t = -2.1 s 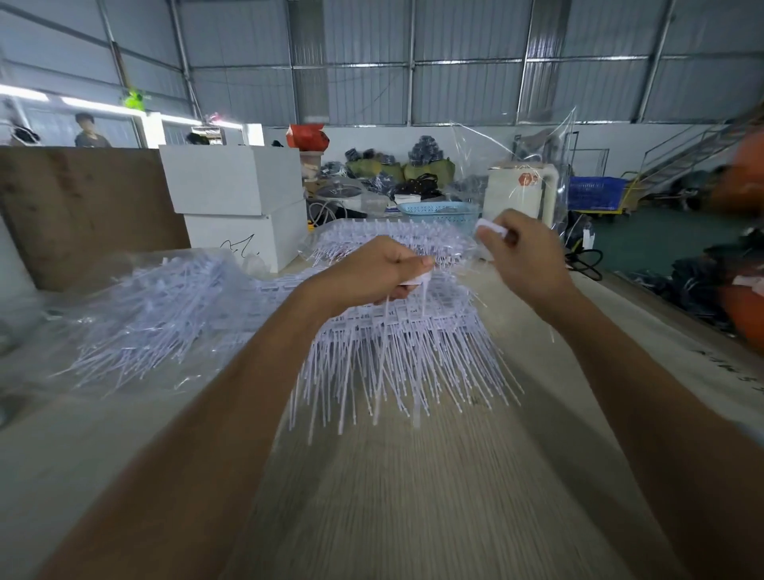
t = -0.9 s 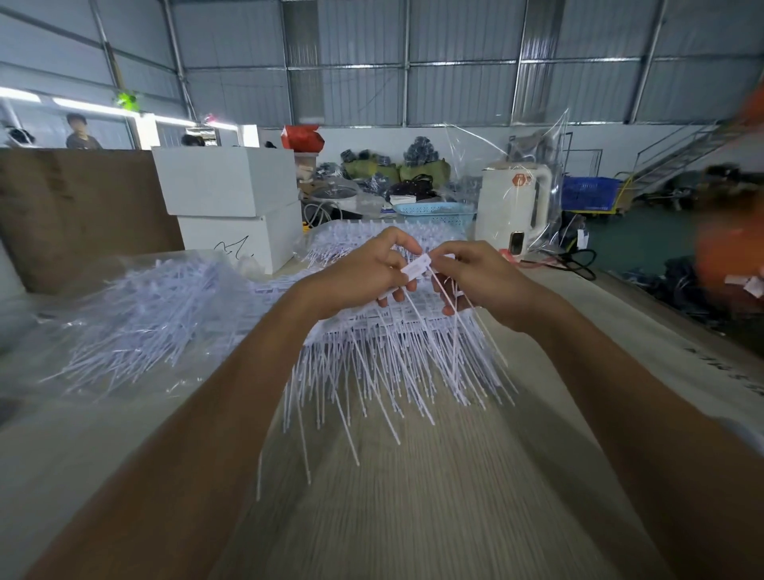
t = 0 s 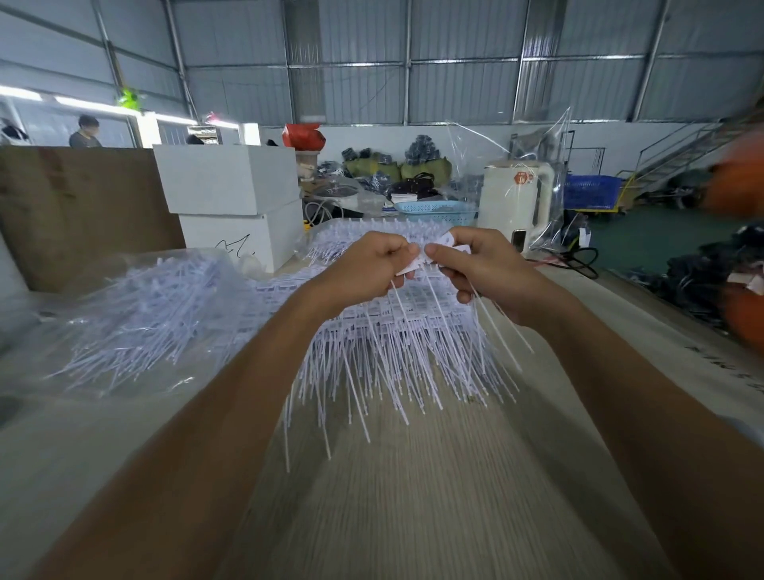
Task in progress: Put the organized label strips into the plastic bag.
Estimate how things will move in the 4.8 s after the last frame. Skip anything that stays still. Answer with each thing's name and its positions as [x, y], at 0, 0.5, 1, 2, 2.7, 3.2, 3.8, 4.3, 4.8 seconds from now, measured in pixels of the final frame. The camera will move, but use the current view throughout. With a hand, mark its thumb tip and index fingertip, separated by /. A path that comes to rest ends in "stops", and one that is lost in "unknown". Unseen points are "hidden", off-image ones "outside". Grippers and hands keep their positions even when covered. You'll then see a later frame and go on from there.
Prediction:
bunch of white string labels: [445, 245] [445, 249] [439, 259] [470, 240] [439, 270] [431, 258] [421, 239] [473, 217] [447, 243]
strip of white string labels: [409, 264] [401, 263] [398, 271] [403, 289] [395, 287] [398, 265] [390, 255] [399, 265] [392, 281]
left hand: [417, 246]/[408, 275] [408, 249]/[407, 274] [404, 261]/[387, 281] [391, 297]/[412, 296] [408, 272]/[410, 277] [411, 236]/[389, 268] [401, 230]/[373, 250] [402, 253]/[392, 277] [406, 276]/[415, 275]
right hand: [425, 248]/[434, 263] [425, 255]/[422, 261] [416, 261]/[414, 264] [450, 238]/[450, 250] [411, 278]/[419, 288] [411, 272]/[413, 267] [403, 254]/[404, 236] [450, 219]/[454, 221] [420, 237]/[429, 257]

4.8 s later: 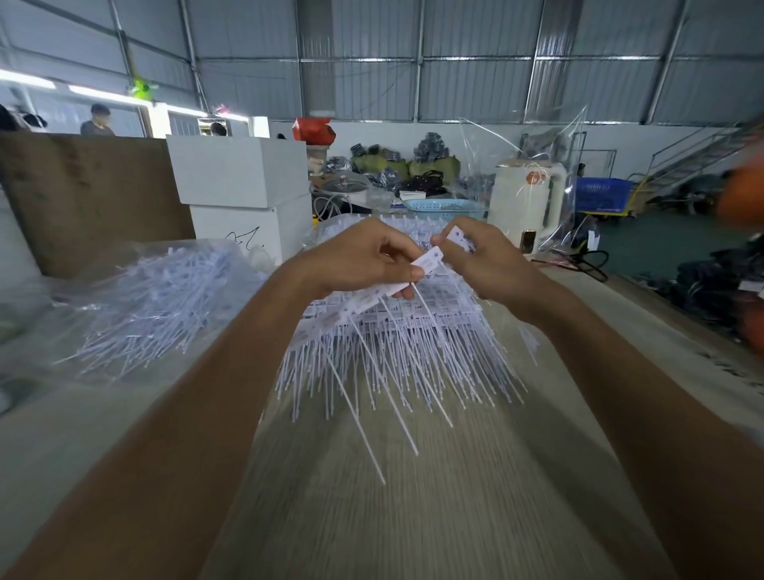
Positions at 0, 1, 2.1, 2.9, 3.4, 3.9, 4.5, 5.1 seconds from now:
bunch of white string labels: [460, 240] [446, 243] [439, 246] [490, 248] [453, 251] [456, 245] [442, 245] [438, 246]
strip of white string labels: [403, 276] [408, 254] [400, 256] [421, 262] [403, 271] [421, 245] [407, 251] [404, 250]
left hand: [418, 272]/[427, 271] [419, 229]/[396, 263] [414, 240]/[392, 266] [419, 259]/[433, 263] [418, 262]/[417, 252] [423, 221]/[409, 252] [416, 233]/[406, 255] [408, 242]/[394, 255]
right hand: [433, 233]/[441, 254] [417, 238]/[428, 249] [413, 239]/[421, 250] [473, 228]/[476, 249] [418, 248]/[430, 266] [431, 233]/[439, 252] [417, 235]/[429, 255] [411, 247]/[423, 262]

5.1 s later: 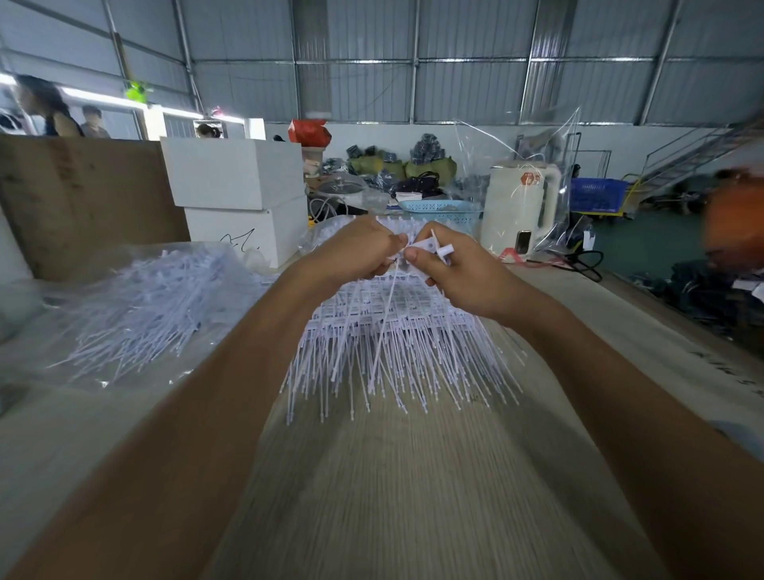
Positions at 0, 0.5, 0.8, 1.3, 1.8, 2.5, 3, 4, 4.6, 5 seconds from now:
bunch of white string labels: [432, 248] [437, 245] [485, 237] [457, 240] [451, 247] [460, 236] [457, 241] [455, 237] [453, 244] [451, 242]
strip of white string labels: [398, 251] [395, 253] [409, 239] [397, 263] [388, 268] [398, 245] [393, 253] [393, 248] [408, 251] [404, 252]
left hand: [402, 243]/[388, 257] [409, 242]/[391, 260] [424, 222]/[399, 251] [411, 252]/[416, 269] [410, 256]/[402, 248] [414, 225]/[402, 246] [411, 236]/[395, 263] [407, 240]/[399, 265] [403, 250]/[409, 241] [402, 250]/[395, 246]
right hand: [405, 249]/[417, 263] [410, 249]/[421, 257] [462, 224]/[462, 243] [430, 239]/[428, 246] [412, 256]/[412, 254] [422, 251]/[431, 236] [418, 260]/[421, 249] [419, 246]/[425, 243] [423, 240]/[415, 244] [420, 236]/[416, 243]

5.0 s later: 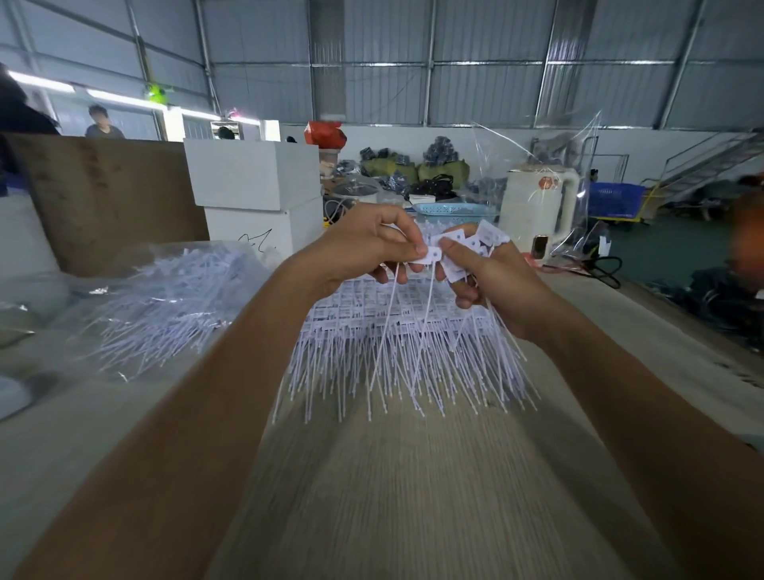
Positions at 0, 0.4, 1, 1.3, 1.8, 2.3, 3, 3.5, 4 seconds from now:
bunch of white string labels: [472, 246] [468, 250] [467, 246] [462, 249] [447, 260] [440, 271] [536, 222] [478, 228] [475, 231]
strip of white string labels: [425, 255] [422, 253] [425, 240] [418, 244] [407, 258] [399, 260] [400, 197] [421, 205] [428, 215]
left hand: [423, 253]/[416, 249] [424, 249]/[412, 249] [428, 226]/[425, 239] [422, 228]/[425, 243] [413, 244]/[405, 266] [412, 242]/[404, 267] [408, 191]/[416, 193] [431, 211]/[438, 199] [431, 219]/[439, 206]
right hand: [441, 239]/[437, 246] [428, 255]/[428, 263] [435, 243]/[435, 256] [429, 252]/[434, 260] [417, 269]/[427, 280] [429, 273]/[421, 270] [505, 212]/[505, 218] [448, 221]/[440, 228] [446, 226]/[437, 228]

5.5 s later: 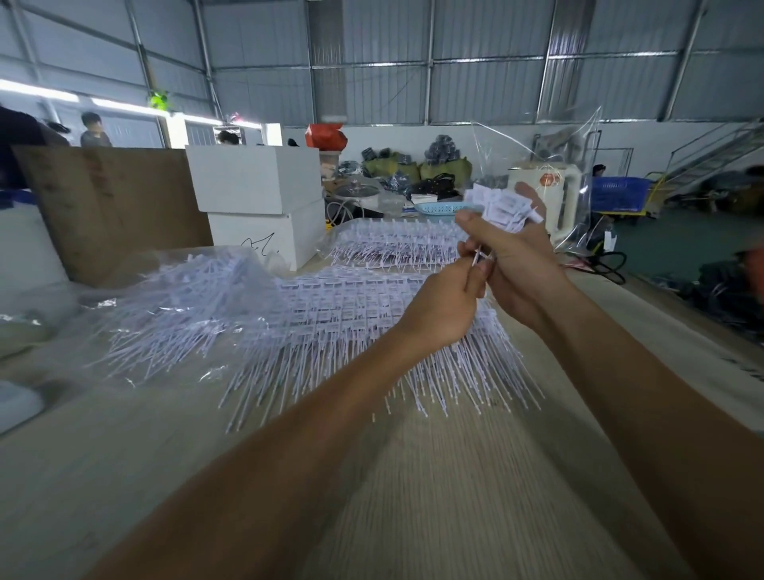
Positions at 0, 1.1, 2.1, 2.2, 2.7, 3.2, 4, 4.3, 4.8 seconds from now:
bunch of white string labels: [499, 215] [402, 303] [401, 301] [394, 305] [412, 291] [202, 264] [168, 311] [197, 291] hidden
clear plastic bag of labels: [181, 313] [181, 313] [181, 313] [181, 313] [181, 313] [181, 313] [170, 311] [166, 300] [177, 298]
left hand: [484, 257]/[481, 292] [430, 374]/[445, 407] [410, 388]/[433, 358] [411, 377]/[429, 378] [426, 391]/[443, 379] [195, 315]/[209, 342] [130, 376]/[131, 357] [172, 324]/[176, 310] [225, 301]/[228, 288]
right hand: [456, 218]/[493, 189] [359, 321]/[408, 229] [353, 340]/[366, 313] [352, 339]/[359, 315] [375, 321]/[363, 341] [270, 321]/[277, 304] [235, 256]/[235, 265] [217, 240]/[214, 249] [255, 241]/[246, 246]

